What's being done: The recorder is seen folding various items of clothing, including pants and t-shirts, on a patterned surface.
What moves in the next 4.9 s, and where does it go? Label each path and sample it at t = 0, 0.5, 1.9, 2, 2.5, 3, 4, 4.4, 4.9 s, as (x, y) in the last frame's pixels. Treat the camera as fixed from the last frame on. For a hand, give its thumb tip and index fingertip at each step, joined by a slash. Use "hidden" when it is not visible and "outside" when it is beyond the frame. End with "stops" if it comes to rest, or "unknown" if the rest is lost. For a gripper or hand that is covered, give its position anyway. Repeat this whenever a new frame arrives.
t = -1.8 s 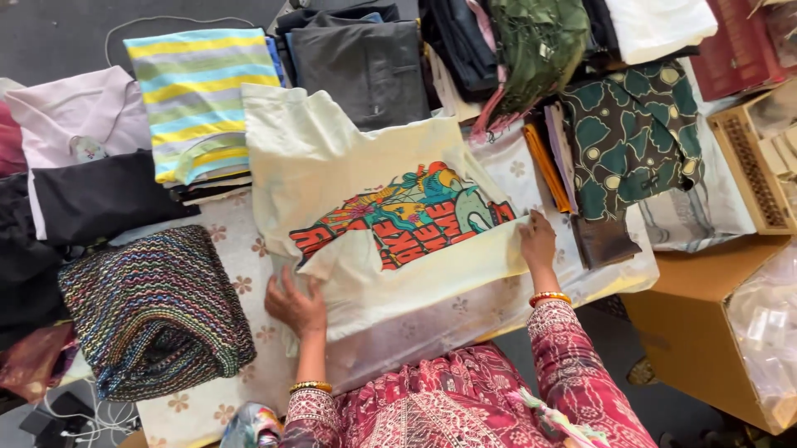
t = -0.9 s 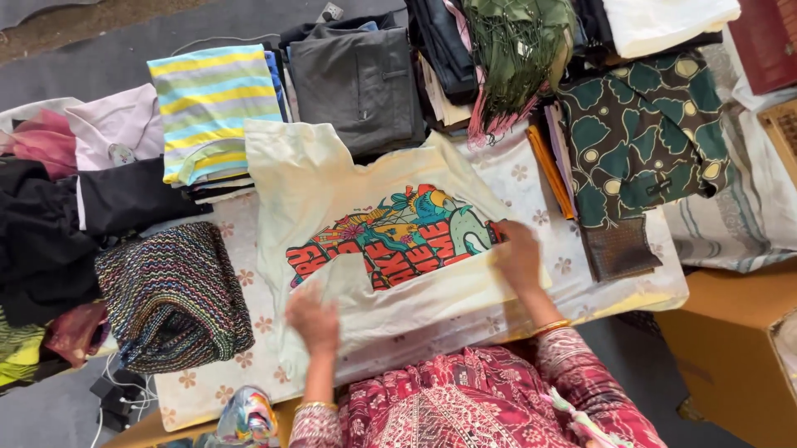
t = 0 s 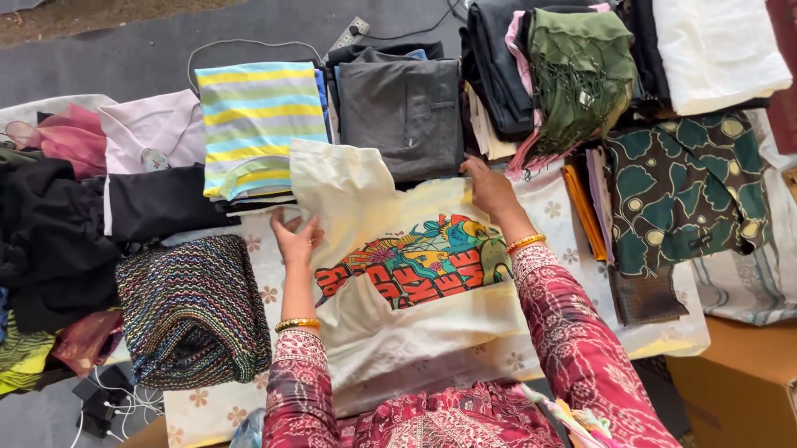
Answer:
cream graphic t-shirt: (401, 264) (415, 258) (412, 270) (414, 276) (420, 277) (420, 277) (415, 263) (412, 260) (421, 256)
left hand: (314, 219)/(278, 208) (286, 208)/(288, 211) (319, 360)/(279, 357) (315, 367)/(277, 359) (399, 363)/(392, 343) (357, 339)/(343, 315) (364, 301)/(343, 273) (311, 202)/(279, 200) (320, 198)/(277, 188)
right hand: (478, 185)/(466, 170) (555, 170)/(554, 156) (545, 314)/(564, 297) (555, 313)/(566, 301) (492, 340)/(491, 314) (531, 307)/(538, 279) (510, 285)/(519, 259) (517, 189)/(538, 175) (551, 185)/(546, 187)

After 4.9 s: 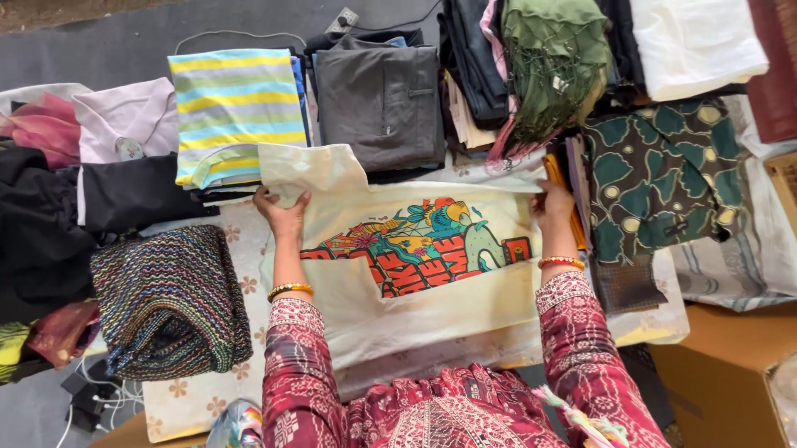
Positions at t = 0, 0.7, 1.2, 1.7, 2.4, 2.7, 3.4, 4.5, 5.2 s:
cream graphic t-shirt: (411, 251) (411, 285) (409, 291) (411, 299) (412, 289) (420, 292) (418, 272) stops
left hand: (310, 195)/(268, 186) (283, 297)/(281, 281) (300, 332)/(289, 322) (340, 282)/(337, 264) (347, 287)/(334, 248) (348, 287)/(336, 248) (296, 261)/(288, 244) (332, 343)/(341, 300) (267, 280)/(273, 263)
right hand: (542, 179)/(537, 182) (554, 243)/(551, 234) (552, 264)/(557, 260) (488, 243)/(478, 230) (518, 212)/(518, 209) (548, 205)/(551, 204) (534, 222)/(536, 201) (544, 276)/(540, 273) (499, 268)/(496, 252)

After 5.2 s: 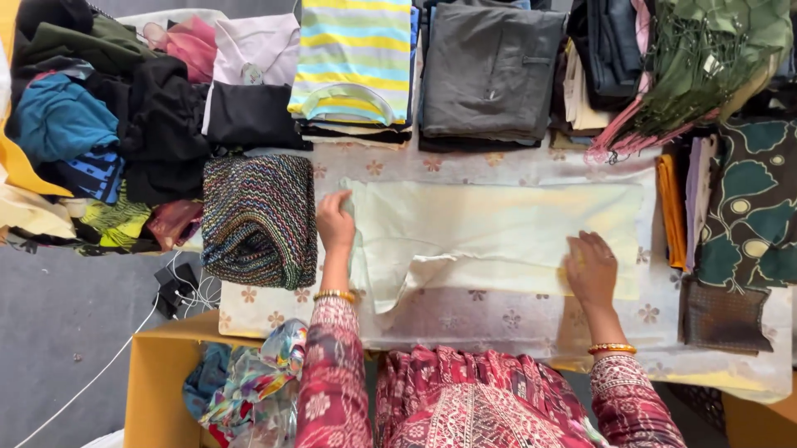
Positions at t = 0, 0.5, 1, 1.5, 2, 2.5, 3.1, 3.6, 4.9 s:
left hand: (342, 209)/(351, 194) (341, 177)/(341, 169) (373, 227)/(369, 214) (361, 257)/(357, 244) (366, 257)/(358, 242) (372, 281)/(368, 264) (376, 255)/(359, 245) (382, 317)/(389, 301) (402, 201)/(400, 181)
right hand: (572, 257)/(574, 239) (547, 250)/(563, 226) (547, 248)/(564, 225) (549, 249)/(565, 224) (474, 295)/(469, 276) (436, 286)/(427, 270) (445, 276)/(442, 261) (438, 285)/(436, 257) (491, 275)/(485, 261)

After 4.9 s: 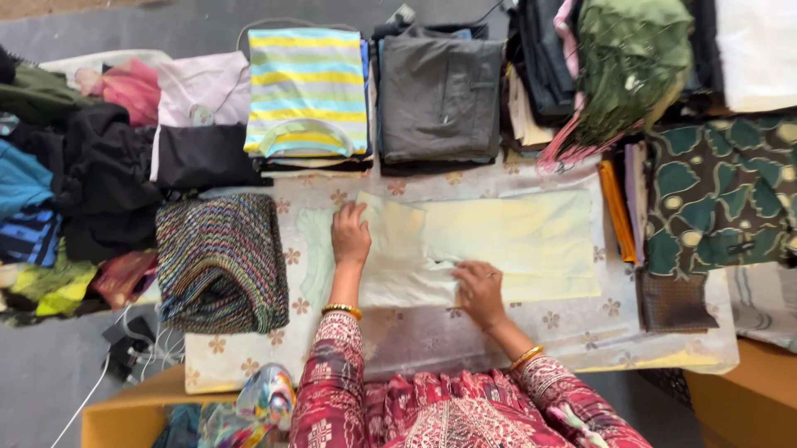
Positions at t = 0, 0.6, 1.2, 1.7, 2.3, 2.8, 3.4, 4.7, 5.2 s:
left hand: (364, 223)/(360, 204) (340, 285)/(351, 282) (341, 283)/(339, 276) (334, 270)/(335, 261) (355, 230)/(347, 209) (355, 292)/(337, 277) (372, 287)/(378, 275) (352, 258)/(332, 244) (344, 263)/(330, 245)
right hand: (463, 285)/(454, 272) (467, 295)/(460, 287) (411, 305)/(407, 283) (413, 304)/(408, 285) (425, 301)/(419, 288) (413, 323)/(403, 300) (413, 314)/(404, 298) (423, 283)/(419, 269) (421, 268)/(418, 254)

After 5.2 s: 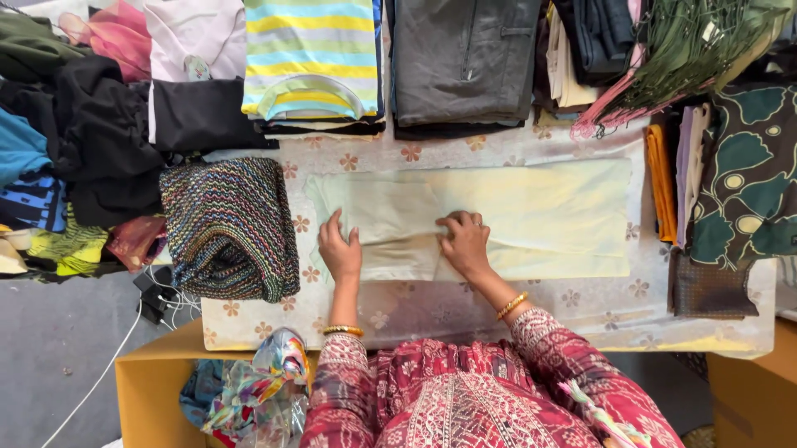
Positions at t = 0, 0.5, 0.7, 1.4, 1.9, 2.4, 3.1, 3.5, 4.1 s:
cream graphic t-shirt: (468, 224) (474, 225) (470, 227) (460, 225) (456, 228) (445, 237) (444, 234) (437, 236) (424, 228)
left hand: (358, 229)/(343, 209) (405, 228)/(393, 199) (402, 231)/(389, 203) (438, 239)/(429, 211) (489, 263)/(492, 232) (569, 253)/(572, 238) (560, 203)/(566, 186) (567, 219)/(564, 206) (467, 228)/(468, 211)
right hand: (439, 237)/(437, 223) (472, 244)/(475, 212) (517, 242)/(528, 213) (579, 239)/(587, 224) (601, 233)/(629, 214) (573, 254)/(580, 218) (573, 258)/(577, 244) (567, 258)/(583, 235) (534, 259)/(533, 242)

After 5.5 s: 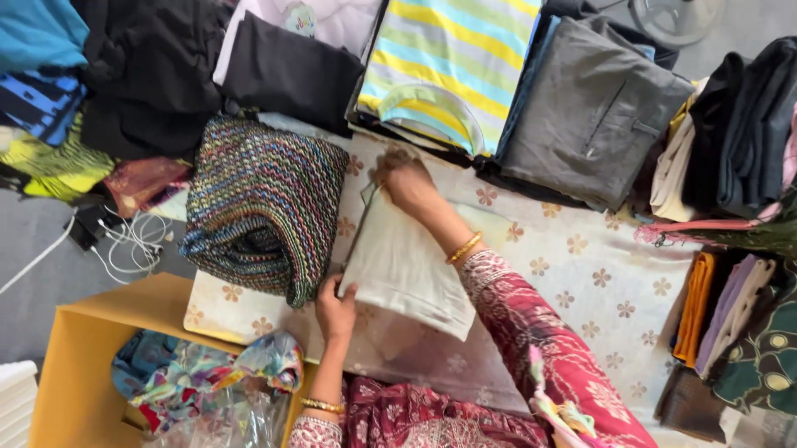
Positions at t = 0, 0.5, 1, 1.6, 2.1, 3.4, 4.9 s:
cream graphic t-shirt: (417, 259) (433, 292) (544, 328) (506, 317) (522, 316) (516, 304) (516, 304)
left hand: (358, 286)/(346, 278) (371, 313)/(367, 292) (482, 384)/(507, 377) (487, 262)/(478, 242) (509, 268)/(519, 252) (468, 370)/(478, 343) (461, 347)/(456, 325)
right hand: (383, 186)/(377, 181) (459, 274)/(449, 244) (625, 427)/(630, 412) (582, 291)/(597, 277) (592, 288)/(610, 277) (554, 367)/(577, 344) (573, 400)/(586, 384)

